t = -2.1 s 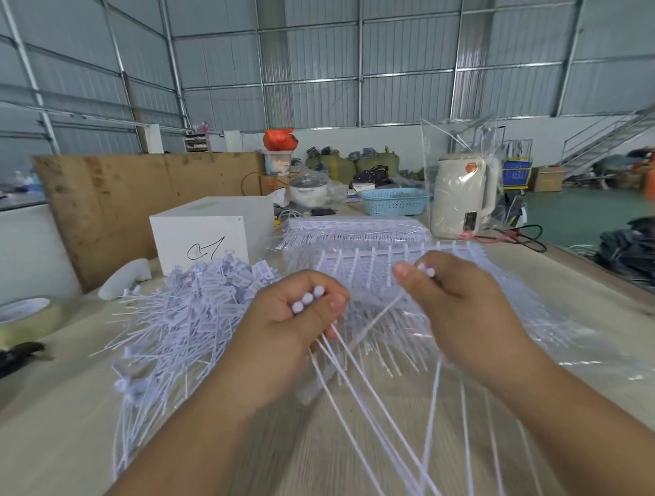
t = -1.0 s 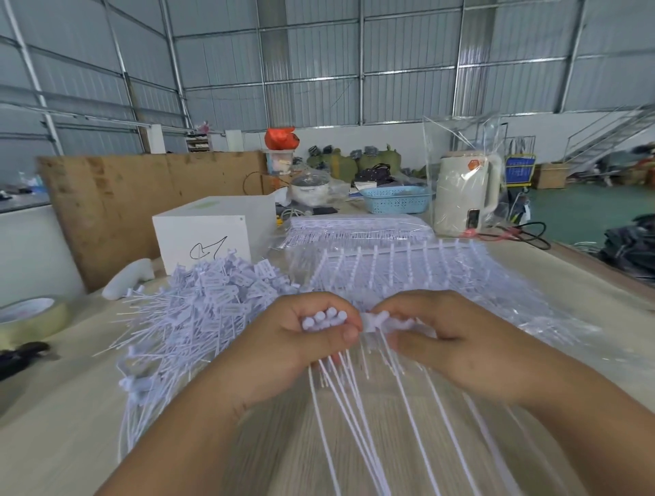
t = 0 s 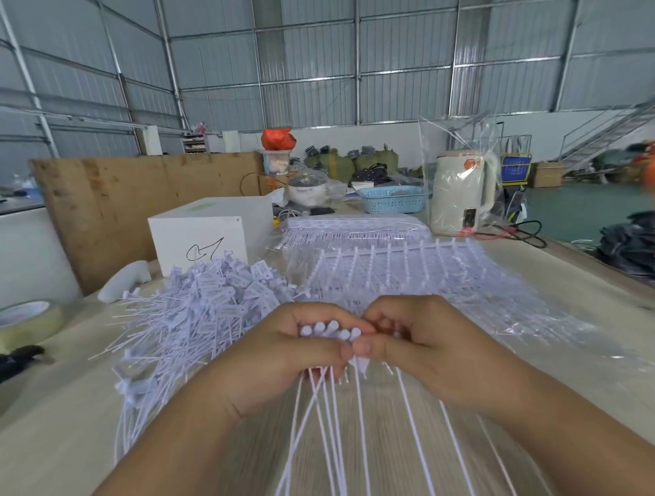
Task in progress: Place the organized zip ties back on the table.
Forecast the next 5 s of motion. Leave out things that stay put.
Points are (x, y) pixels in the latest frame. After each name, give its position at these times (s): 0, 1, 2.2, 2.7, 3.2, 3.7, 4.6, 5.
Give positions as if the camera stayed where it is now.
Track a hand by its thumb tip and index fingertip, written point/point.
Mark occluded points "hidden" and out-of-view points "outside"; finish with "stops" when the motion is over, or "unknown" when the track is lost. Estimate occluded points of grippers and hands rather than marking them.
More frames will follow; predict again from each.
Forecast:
bundle of white zip ties: (348, 373) (352, 368) (350, 378) (345, 355) (342, 356) (333, 392) (333, 367) (333, 342)
left hand: (356, 358)/(378, 339) (369, 341)/(380, 324) (372, 353)/(385, 345) (350, 317)/(353, 319) (358, 324)/(364, 321) (344, 398)/(370, 377) (365, 352)/(349, 340) (344, 299)/(320, 304)
right hand: (353, 342)/(360, 347) (351, 353)/(350, 273) (345, 385)/(338, 275) (369, 325)/(398, 347) (360, 357)/(347, 281) (351, 413)/(331, 324) (367, 335)/(356, 291) (408, 279)/(421, 271)

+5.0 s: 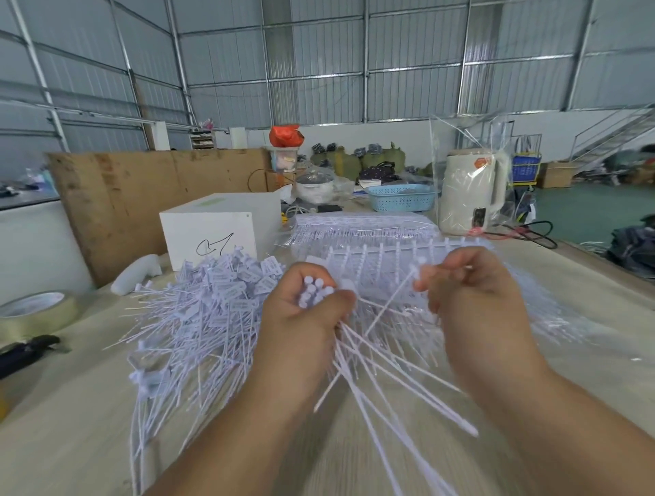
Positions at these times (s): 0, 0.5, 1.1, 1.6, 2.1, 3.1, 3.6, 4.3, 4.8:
bundle of white zip ties: (346, 337) (356, 371) (358, 362) (360, 348) (364, 354) (353, 342) (379, 310) (389, 296) (409, 301)
left hand: (358, 296)/(334, 300) (385, 365)/(407, 327) (373, 348)/(387, 327) (379, 314)/(375, 310) (383, 334)/(381, 316) (361, 317)/(363, 294) (405, 339)/(388, 289) (409, 395)/(423, 332) (405, 364)/(417, 376)
right hand: (422, 277)/(436, 269) (367, 328)/(373, 307) (381, 332)/(369, 299) (372, 295)/(364, 305) (372, 316)/(362, 304) (324, 378)/(328, 326) (365, 313)/(371, 288) (374, 294)/(387, 287) (377, 293)/(375, 285)

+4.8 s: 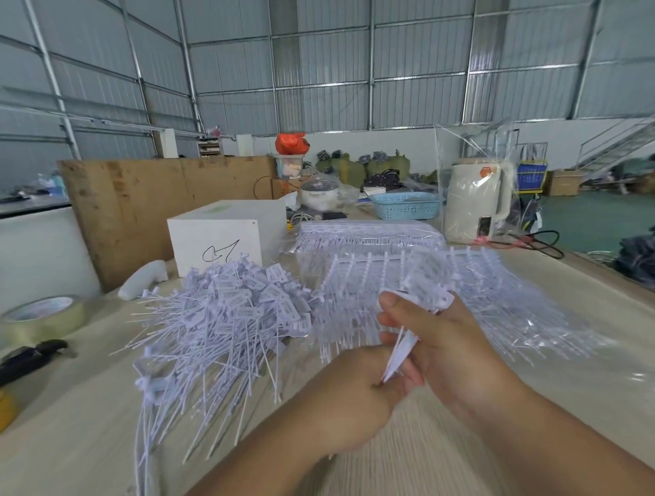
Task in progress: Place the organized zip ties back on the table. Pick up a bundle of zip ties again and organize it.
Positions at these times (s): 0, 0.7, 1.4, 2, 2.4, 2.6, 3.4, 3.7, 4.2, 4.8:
bundle of white zip ties: (414, 312) (363, 315) (252, 294) (252, 310) (251, 315) hidden hidden hidden hidden hidden
clear plastic bag of zip ties: (455, 297) (455, 297) (455, 297) (455, 297) (455, 297) (455, 297) (432, 302) (426, 292) (422, 287) (446, 291)
left hand: (410, 375)/(422, 388) (368, 335)/(349, 365) (244, 301)/(246, 308) (258, 308)/(244, 304) (261, 308)/(272, 303) (282, 316)/(286, 311) (317, 309)/(323, 315) (298, 293)/(306, 283) (371, 326)/(373, 305) (366, 318)/(375, 305)
right hand: (382, 304)/(381, 295) (410, 276)/(449, 237) (346, 393)/(341, 389) (348, 379)/(354, 372) (352, 380)/(359, 392) (356, 385)/(374, 393) (360, 363)/(384, 386) (368, 324)/(370, 338) (346, 322)/(345, 322) (354, 321)/(367, 330)

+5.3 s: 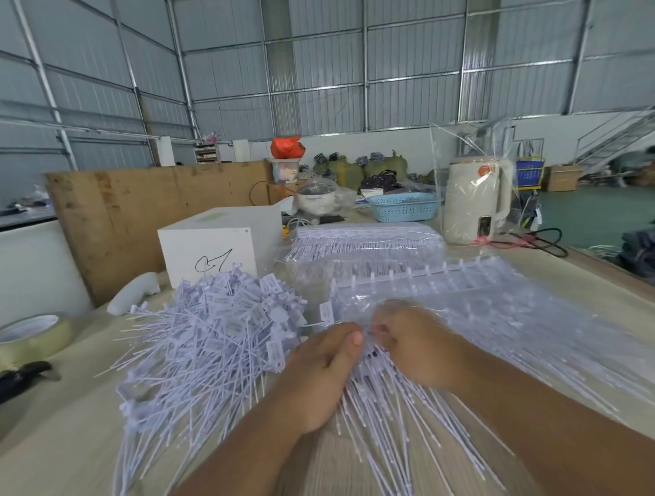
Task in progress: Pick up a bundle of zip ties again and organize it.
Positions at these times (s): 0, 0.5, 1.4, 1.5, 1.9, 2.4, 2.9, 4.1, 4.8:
strip of white zip ties: hidden (434, 330) (439, 366) (441, 372) (458, 377) (451, 379) (444, 351) (440, 365) (454, 378)
clear plastic bag of zip ties: (452, 315) (455, 316) (460, 321) (462, 320) (469, 316) stops
left hand: (356, 328)/(373, 333) (349, 329)/(363, 323) (351, 345)/(353, 320) (351, 367)/(348, 322) (329, 352)/(352, 311) (361, 336)/(360, 357) (311, 300)/(319, 324) (337, 327)/(330, 351) (361, 324)/(356, 347)
right hand: (382, 331)/(383, 351) (397, 356)/(357, 331) (434, 360)/(400, 348) (430, 371)/(403, 360) (387, 364)/(362, 337) (372, 353)/(373, 334) (395, 331)/(400, 317) (449, 326)/(460, 349) (386, 342)/(410, 372)

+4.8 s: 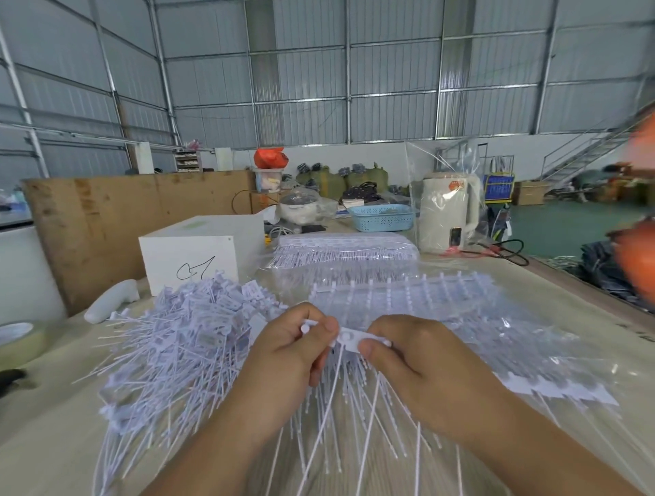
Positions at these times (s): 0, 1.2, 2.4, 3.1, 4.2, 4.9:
strip of white zip ties: (414, 368) (405, 367) (402, 377) (400, 386) (406, 375) (388, 395)
left hand: (335, 322)/(331, 344) (305, 314)/(306, 335) (354, 351)/(371, 345) (360, 385)/(357, 373) (308, 303)/(280, 340) (353, 333)/(371, 359)
right hand: (357, 338)/(378, 364) (360, 332)/(375, 361) (362, 342)/(360, 368) (364, 359)/(386, 383) (385, 308)/(400, 344) (356, 368)/(364, 340)

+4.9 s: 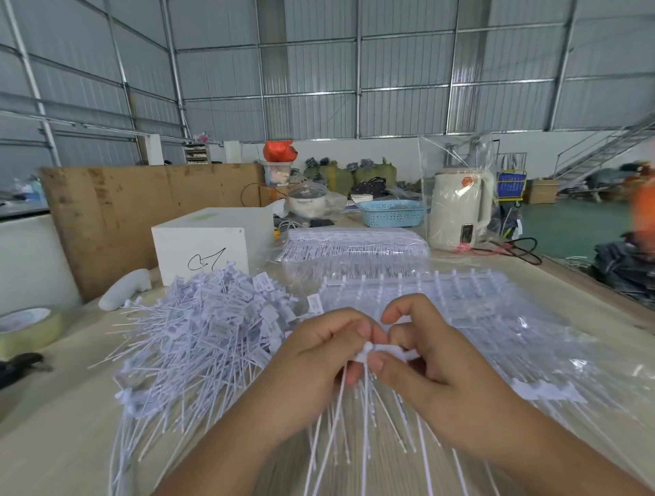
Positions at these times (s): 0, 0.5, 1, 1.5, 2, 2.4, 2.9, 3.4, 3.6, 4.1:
strip of white zip ties: (404, 389) (397, 393) (401, 357) (390, 403) (385, 380) (386, 370) (389, 408) (383, 397) (380, 394) (376, 358)
left hand: (368, 325)/(387, 352) (371, 363)/(383, 364) (352, 310)/(362, 310) (367, 385)/(403, 377) (373, 339)/(378, 338) (377, 333)/(379, 327) (386, 406)/(424, 378) (393, 368)/(401, 369) (392, 363)/(392, 363) (366, 303)/(373, 308)
right hand: (372, 361)/(379, 332) (382, 359)/(418, 374) (440, 282)/(445, 315) (368, 383)/(359, 324) (383, 341)/(417, 365) (392, 337)/(388, 316) (374, 376)/(365, 357) (376, 374)/(378, 367) (383, 376)/(391, 369) (376, 313)/(401, 343)

